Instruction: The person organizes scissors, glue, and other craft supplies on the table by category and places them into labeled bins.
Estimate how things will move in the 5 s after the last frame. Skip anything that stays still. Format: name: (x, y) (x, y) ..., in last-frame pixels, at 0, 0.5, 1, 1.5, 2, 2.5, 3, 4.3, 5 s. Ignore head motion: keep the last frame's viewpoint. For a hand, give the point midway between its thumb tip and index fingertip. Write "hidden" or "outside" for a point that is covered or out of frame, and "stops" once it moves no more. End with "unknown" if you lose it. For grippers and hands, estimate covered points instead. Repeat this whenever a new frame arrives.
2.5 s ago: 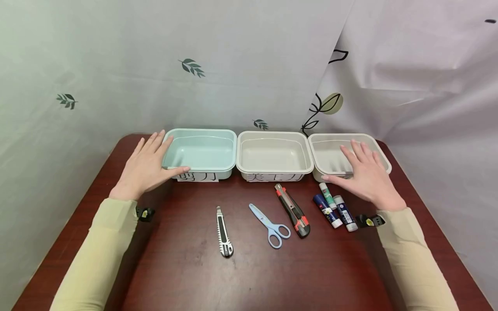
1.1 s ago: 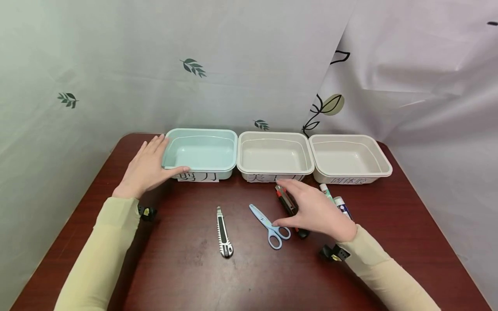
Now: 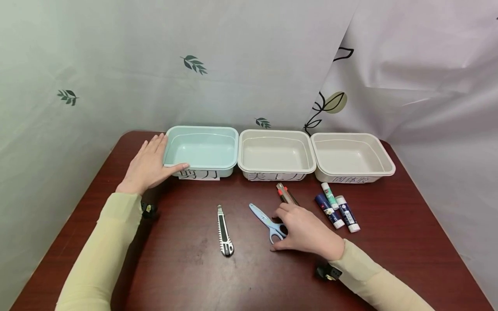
light blue scissors: (269, 224) (266, 225) (263, 224) (261, 222) (260, 208) (252, 189) (252, 185) (227, 134) (210, 132)
right hand: (270, 238) (267, 239) (269, 238) (270, 237) (263, 221) (254, 202) (253, 197) (230, 146) (209, 142)

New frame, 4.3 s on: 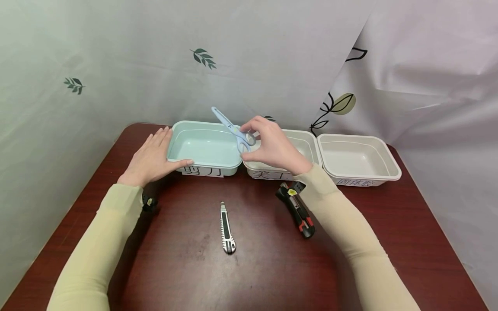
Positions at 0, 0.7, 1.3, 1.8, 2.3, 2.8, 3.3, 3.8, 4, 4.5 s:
light blue scissors: (235, 131) (217, 129) (210, 153) stops
right hand: (238, 143) (216, 139) (212, 137) (219, 133) (230, 131) (244, 133) (259, 147) (271, 161) (275, 167) (286, 179)

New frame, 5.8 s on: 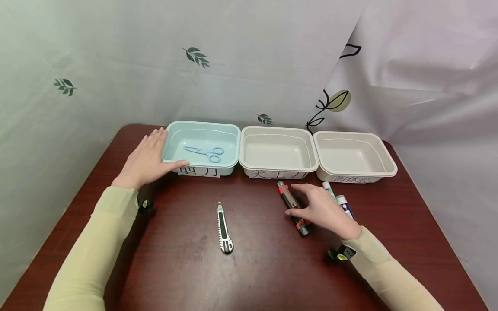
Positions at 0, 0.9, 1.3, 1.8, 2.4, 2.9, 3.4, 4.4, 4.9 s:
red and black utility knife: (293, 208) (293, 208) (293, 208) (294, 208) (295, 208) (295, 206) (294, 203) (293, 190) (296, 178)
right hand: (285, 200) (286, 203) (286, 202) (286, 202) (289, 200) (289, 198) (287, 196) (287, 185) (290, 173)

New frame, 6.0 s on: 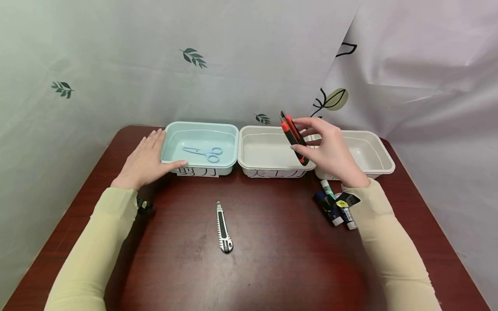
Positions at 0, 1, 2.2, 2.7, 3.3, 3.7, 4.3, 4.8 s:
red and black utility knife: (294, 138) (284, 139) (277, 155) (274, 162) stops
right hand: (291, 133) (278, 136) (271, 153) (271, 146) (273, 136) (273, 136) (268, 146) (254, 165)

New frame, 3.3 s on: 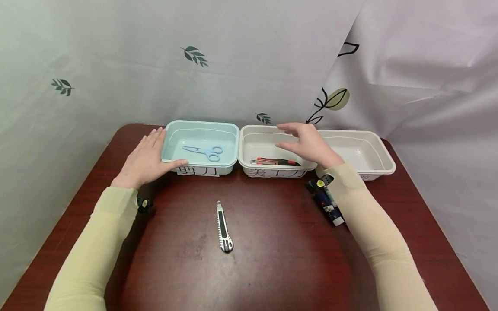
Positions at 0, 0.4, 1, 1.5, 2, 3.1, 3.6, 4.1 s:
right hand: (274, 135) (274, 135) (270, 146) (255, 165) (238, 187) (220, 231) (211, 232) (206, 232)

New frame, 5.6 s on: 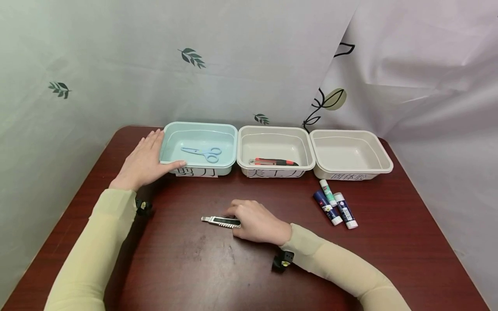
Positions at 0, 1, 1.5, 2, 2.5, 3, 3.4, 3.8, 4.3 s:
white and black utility knife: (224, 222) (247, 214) (258, 208) (270, 204) (274, 201) (285, 192) (295, 183) (306, 171) (308, 157)
right hand: (224, 225) (246, 217) (256, 212) (269, 208) (274, 205) (285, 195) (295, 186) (305, 174) (308, 158)

